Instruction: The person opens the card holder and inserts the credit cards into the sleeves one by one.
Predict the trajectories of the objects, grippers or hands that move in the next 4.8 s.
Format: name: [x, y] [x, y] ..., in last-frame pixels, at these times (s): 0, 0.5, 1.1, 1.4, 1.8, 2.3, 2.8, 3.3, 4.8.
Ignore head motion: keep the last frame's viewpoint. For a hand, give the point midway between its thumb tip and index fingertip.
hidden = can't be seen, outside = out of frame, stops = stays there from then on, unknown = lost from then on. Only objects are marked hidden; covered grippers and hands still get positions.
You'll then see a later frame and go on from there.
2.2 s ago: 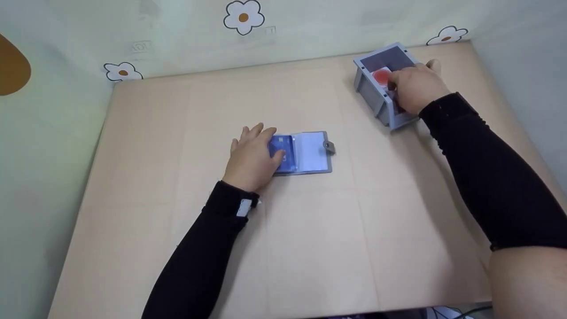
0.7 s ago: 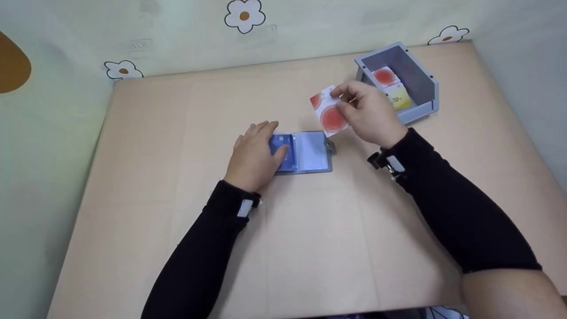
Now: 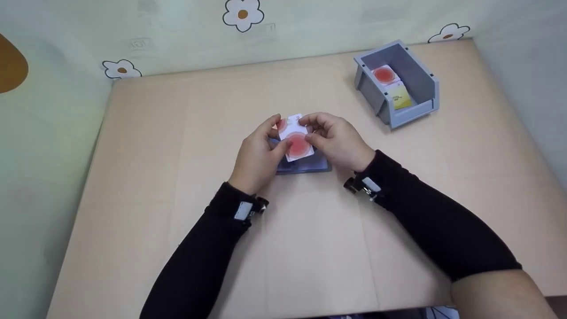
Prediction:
grey card holder: [299, 163] [299, 153] [300, 152] [300, 152] [301, 152] [301, 152] [304, 154] [301, 152] [294, 151]
white card with red circles: [295, 137] [284, 147] [284, 150] [287, 150] [287, 149] [288, 150] [294, 149] [301, 150] [307, 150]
left hand: [282, 130] [273, 136] [275, 140] [277, 142] [276, 141] [278, 142] [284, 144] [289, 147] [298, 151]
right hand: [300, 133] [310, 150] [313, 153] [313, 153] [313, 153] [313, 153] [313, 153] [313, 152] [310, 142]

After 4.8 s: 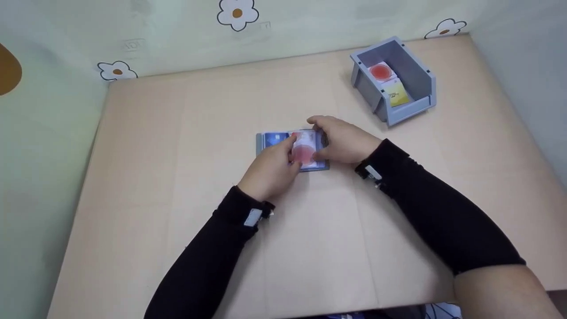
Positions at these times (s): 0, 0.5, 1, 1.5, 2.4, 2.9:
white card with red circles: [304, 149] [305, 148] [298, 145] [292, 145] [279, 150] [278, 151]
left hand: [295, 150] [295, 149] [271, 139] [267, 137] [262, 143] [262, 145]
right hand: [308, 141] [307, 131] [300, 131] [290, 137] [289, 143] [288, 146]

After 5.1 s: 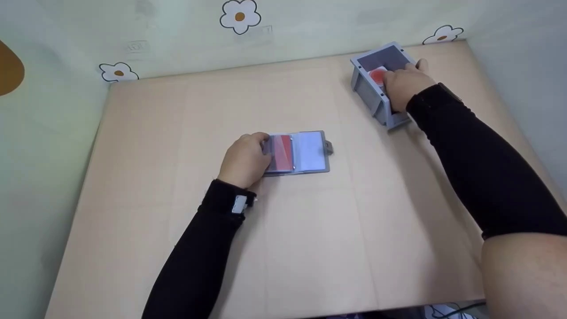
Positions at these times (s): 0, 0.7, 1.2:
yellow card: hidden [391, 88] [355, 92]
left hand: [265, 149] [264, 148] [270, 138]
right hand: [389, 93] [395, 79] [358, 80]

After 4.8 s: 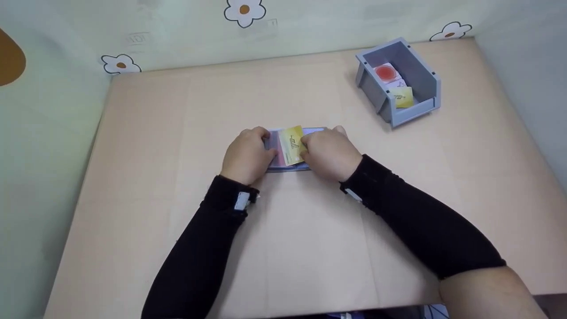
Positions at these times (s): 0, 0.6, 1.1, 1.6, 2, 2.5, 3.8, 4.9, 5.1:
grey card holder: [294, 154] [296, 149] [295, 149] [294, 150] [293, 149] [299, 148] [311, 147] stops
yellow card: [292, 145] [286, 147] [283, 148] [280, 148] [278, 148] [284, 145] hidden hidden hidden
left hand: [269, 146] [270, 146] [270, 146] [267, 144] [265, 138] [272, 133] [308, 164] stops
right hand: [302, 158] [299, 167] [292, 160] [289, 157] [289, 156] [322, 146] [321, 142] [311, 150] [311, 150]

